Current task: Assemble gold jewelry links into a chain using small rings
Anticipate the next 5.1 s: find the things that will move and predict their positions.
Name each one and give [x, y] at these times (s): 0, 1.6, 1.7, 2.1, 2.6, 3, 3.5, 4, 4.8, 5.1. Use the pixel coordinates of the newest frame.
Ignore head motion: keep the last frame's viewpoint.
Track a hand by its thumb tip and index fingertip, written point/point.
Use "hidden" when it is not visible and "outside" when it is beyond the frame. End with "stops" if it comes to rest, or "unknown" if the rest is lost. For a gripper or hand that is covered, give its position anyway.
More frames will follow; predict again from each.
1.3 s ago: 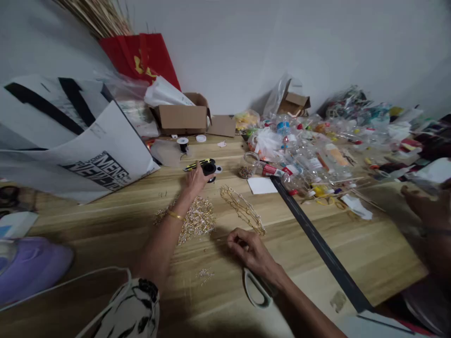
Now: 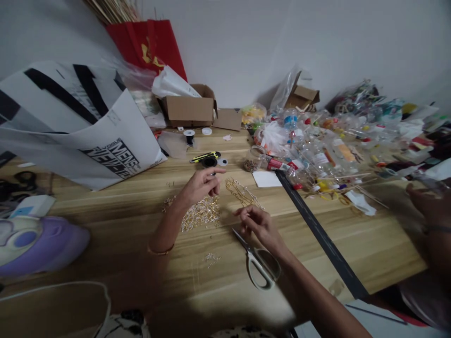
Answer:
thin strand with gold beads: [230, 201] [171, 229] [180, 228] [183, 232] [180, 235] stops
right hand: [241, 216]/[243, 221] [232, 220]/[235, 224] [233, 220]/[236, 224] [229, 225]/[232, 228] stops

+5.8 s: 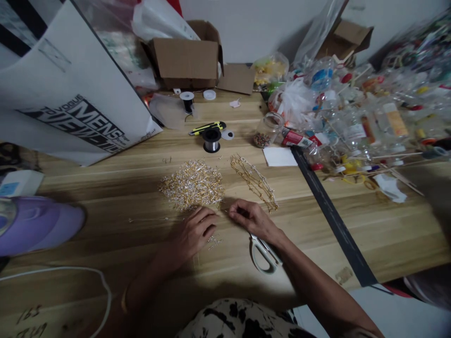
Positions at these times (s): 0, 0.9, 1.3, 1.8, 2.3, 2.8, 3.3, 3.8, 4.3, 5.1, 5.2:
left hand: [216, 224]/[221, 222] [197, 232]/[194, 237] [206, 223]/[213, 217] [211, 222]/[211, 229] [211, 218]/[210, 225] [203, 225]/[203, 228] [206, 223]/[204, 229] [209, 222]/[210, 227] [210, 219]/[210, 225] [215, 219]/[212, 218] [214, 219]/[211, 218]
right hand: [230, 215]/[232, 218] [231, 223]/[224, 226] [222, 221]/[219, 221] [221, 224]/[219, 223] [220, 222]/[215, 221] [228, 234]/[221, 233] [220, 225]/[217, 226] [220, 219]/[217, 221] [220, 221]/[218, 223] [216, 222]/[214, 220] [216, 222]/[214, 220]

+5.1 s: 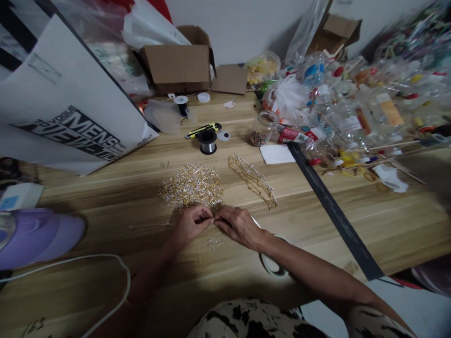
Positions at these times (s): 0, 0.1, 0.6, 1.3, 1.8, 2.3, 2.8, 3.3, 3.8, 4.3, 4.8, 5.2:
left hand: [214, 220]/[211, 220] [214, 221]/[211, 220] [214, 221]/[212, 221] [213, 221]/[215, 223] [212, 221]/[214, 226] [212, 220]/[213, 224] [212, 220]/[213, 224] [213, 220]/[215, 224] [213, 221]/[215, 224] [213, 219]/[215, 223] [215, 224]/[216, 228] [212, 223]/[214, 227]

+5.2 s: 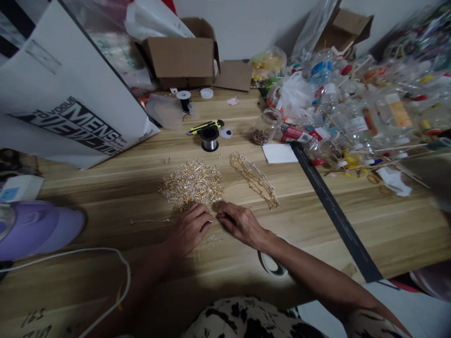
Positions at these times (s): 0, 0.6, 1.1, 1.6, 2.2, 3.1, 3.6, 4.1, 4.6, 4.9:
left hand: [212, 221]/[214, 225] [213, 221]/[211, 227] [211, 215]/[212, 220] [213, 212]/[213, 216] [215, 213]/[215, 217] [217, 215]/[217, 219] [215, 215]/[217, 216] [215, 215]/[218, 216] [213, 214]/[216, 215] [215, 215]/[218, 219]

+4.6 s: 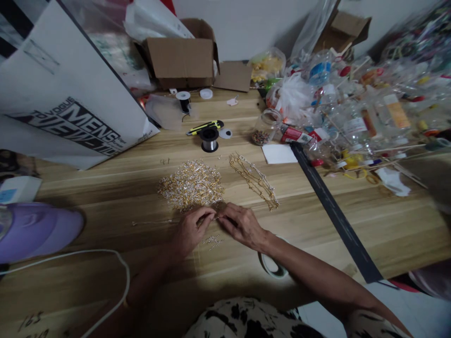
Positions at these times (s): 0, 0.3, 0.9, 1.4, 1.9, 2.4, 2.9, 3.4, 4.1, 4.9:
left hand: [213, 215]/[216, 216] [215, 216]/[218, 220] [215, 217]/[216, 222] [214, 217]/[216, 221] [218, 227]/[219, 229] [218, 226]/[217, 229] [212, 218]/[214, 221] [214, 217]/[214, 217] [214, 217]/[215, 218] [216, 220]/[217, 220]

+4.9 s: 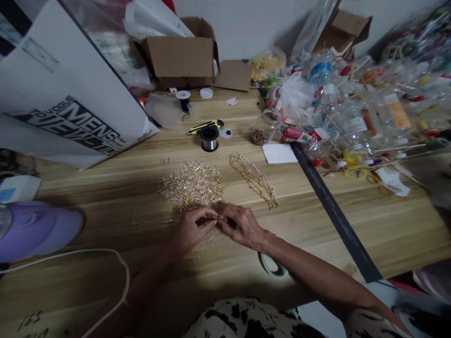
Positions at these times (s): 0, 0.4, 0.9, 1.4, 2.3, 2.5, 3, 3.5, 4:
left hand: [216, 220]/[217, 220] [215, 218]/[217, 220] [213, 216]/[216, 219] [216, 216]/[216, 219] [215, 222]/[215, 226] [215, 223]/[215, 227] [214, 219]/[214, 223] [216, 228]/[216, 233] [222, 234]/[216, 240]
right hand: [221, 222]/[220, 224] [220, 222]/[219, 224] [217, 225]/[219, 223] [218, 224]/[219, 219] [227, 210]/[226, 212] [228, 207]/[228, 210] [229, 204]/[230, 206] [226, 209]/[225, 208] [227, 207]/[225, 209]

